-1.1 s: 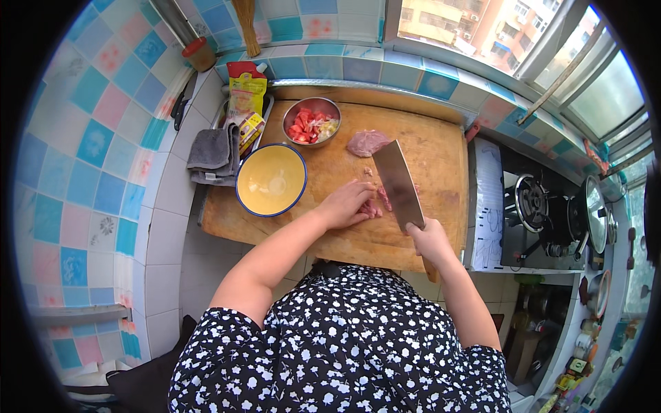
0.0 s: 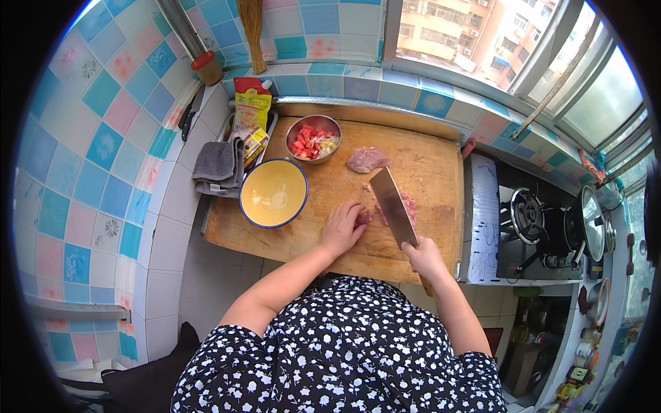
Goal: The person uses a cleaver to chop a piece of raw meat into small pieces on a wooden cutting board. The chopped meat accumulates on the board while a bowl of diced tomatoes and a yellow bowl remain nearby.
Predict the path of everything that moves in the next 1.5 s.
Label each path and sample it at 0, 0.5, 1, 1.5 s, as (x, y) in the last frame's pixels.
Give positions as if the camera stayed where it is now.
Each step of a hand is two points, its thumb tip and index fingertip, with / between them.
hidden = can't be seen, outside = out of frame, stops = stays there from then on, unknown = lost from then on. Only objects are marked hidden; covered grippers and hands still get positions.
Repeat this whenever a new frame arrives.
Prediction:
steel cleaver with wooden handle: (395, 211) (380, 218) (368, 207) (382, 207)
left hand: (363, 225)/(363, 207) (366, 226)/(366, 220) (367, 234)/(372, 227) (365, 233)/(363, 224)
right hand: (402, 245)/(405, 249) (395, 247)/(399, 250) (385, 237)/(390, 236) (394, 240)/(399, 239)

